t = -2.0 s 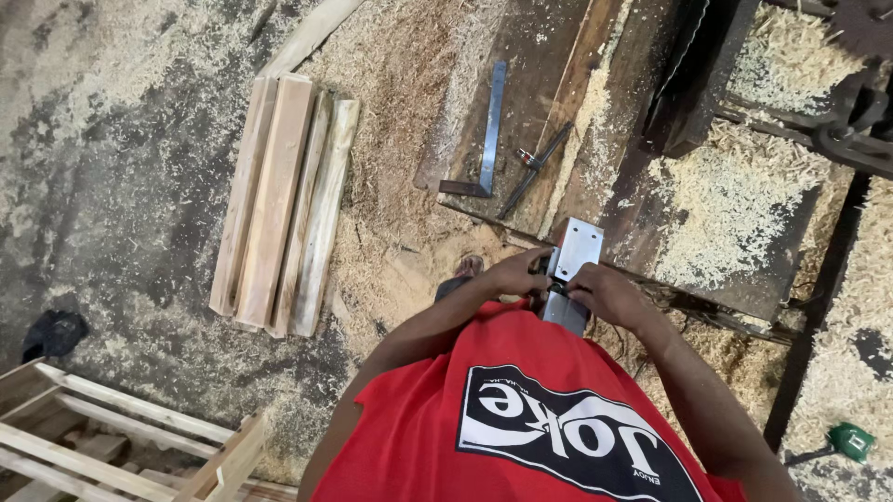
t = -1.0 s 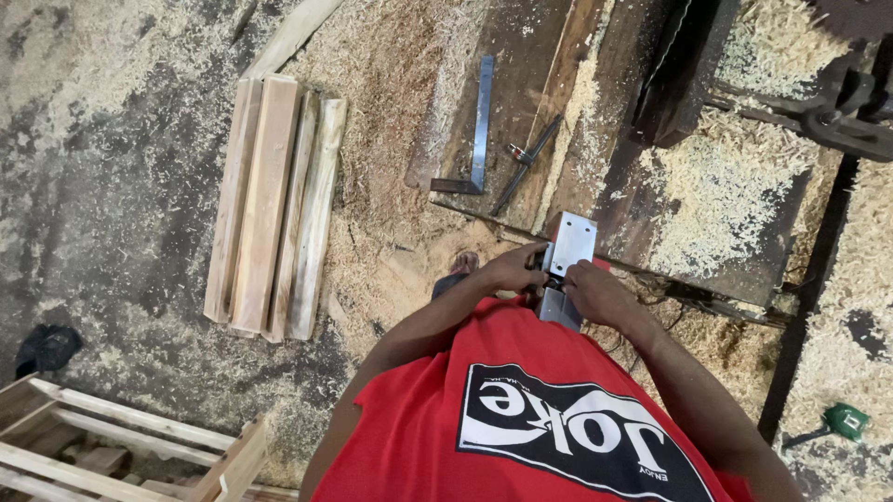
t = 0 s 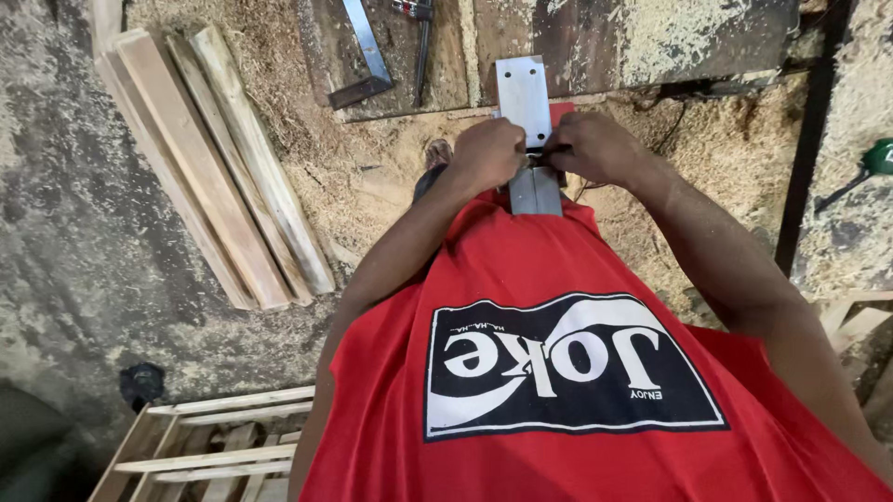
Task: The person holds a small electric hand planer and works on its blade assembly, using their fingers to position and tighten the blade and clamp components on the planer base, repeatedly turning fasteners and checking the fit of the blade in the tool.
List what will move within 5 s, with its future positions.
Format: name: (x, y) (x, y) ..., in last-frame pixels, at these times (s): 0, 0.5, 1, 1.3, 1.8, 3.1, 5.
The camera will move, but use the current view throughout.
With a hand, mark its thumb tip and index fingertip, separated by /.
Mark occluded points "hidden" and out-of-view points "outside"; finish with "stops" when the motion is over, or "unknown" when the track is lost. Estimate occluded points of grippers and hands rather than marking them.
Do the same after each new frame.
red and silver electric hand planer: (532, 139) (532, 135) (536, 138) (535, 142) (537, 140) (579, 143) hidden
left hand: (519, 159)/(517, 155) (522, 162)/(528, 159) (518, 155)/(517, 153) (513, 164)/(519, 160) (513, 171)/(515, 167) (522, 154)/(531, 135) unknown
right hand: (552, 162)/(552, 155) (554, 169)/(554, 154) (560, 160)/(558, 154) (563, 166)/(560, 160) (555, 171)/(557, 160) (594, 177)/(617, 124) unknown

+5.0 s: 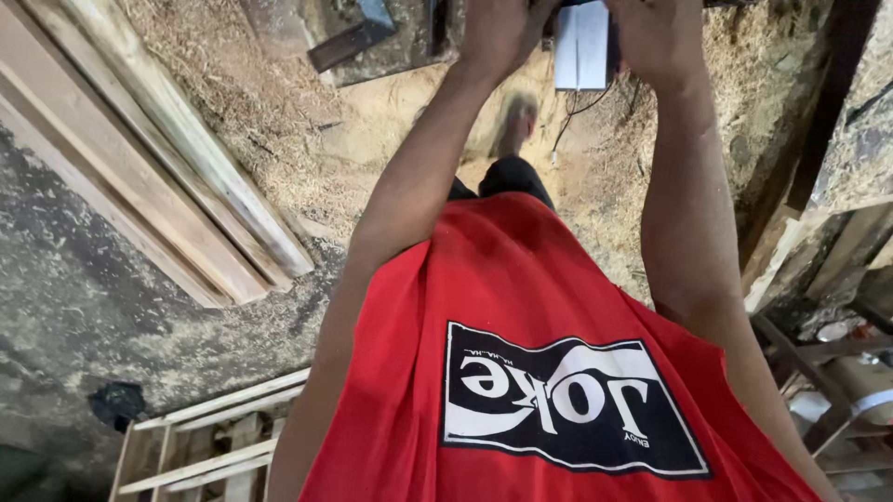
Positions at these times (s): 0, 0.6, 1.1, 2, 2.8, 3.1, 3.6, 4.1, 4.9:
red and silver electric hand planer: hidden outside outside (595, 2) outside outside outside stops

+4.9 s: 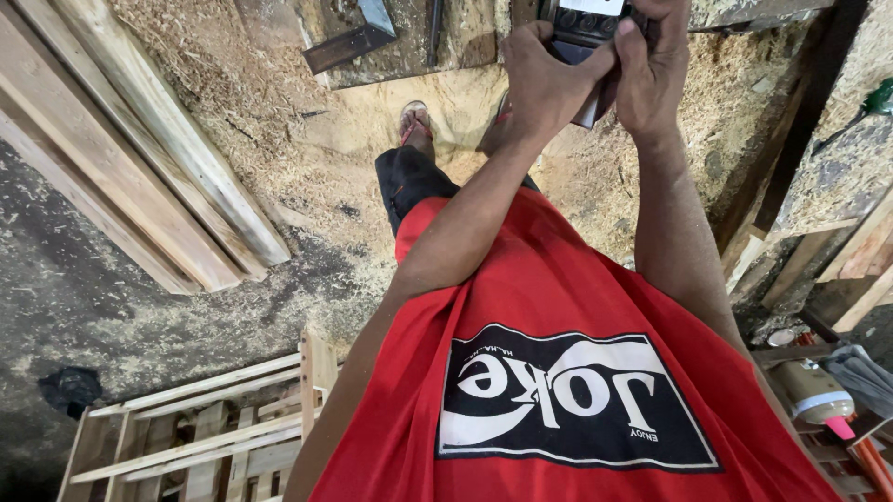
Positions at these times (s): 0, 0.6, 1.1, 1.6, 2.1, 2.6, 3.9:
red and silver electric hand planer: (587, 13) (588, 12) (587, 10) (595, 5) (595, 7) outside outside
left hand: (612, 51)/(544, 32) (609, 52)/(541, 31) (569, 55)/(546, 31) (559, 25)/(558, 21) (572, 20)/(576, 18) (587, 27)/(590, 15) (598, 3)/(595, 7)
right hand: (629, 27)/(632, 10) (631, 21)/(630, 15) (626, 22)/(631, 9) (635, 25)/outside (623, 4)/(630, 8) (621, 21)/outside (595, 36)/(632, 3)

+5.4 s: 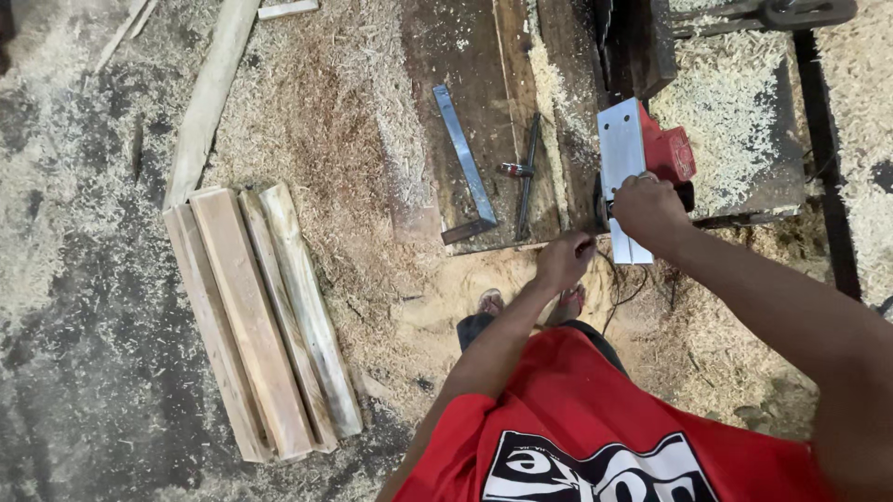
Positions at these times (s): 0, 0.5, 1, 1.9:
left hand: (598, 246)/(594, 237) (578, 246)/(574, 237) (570, 246)/(566, 239) (593, 229)/(590, 220)
right hand: (635, 207)/(640, 201) (636, 207)/(645, 199) (634, 211)/(645, 197) (637, 199)/(665, 184)

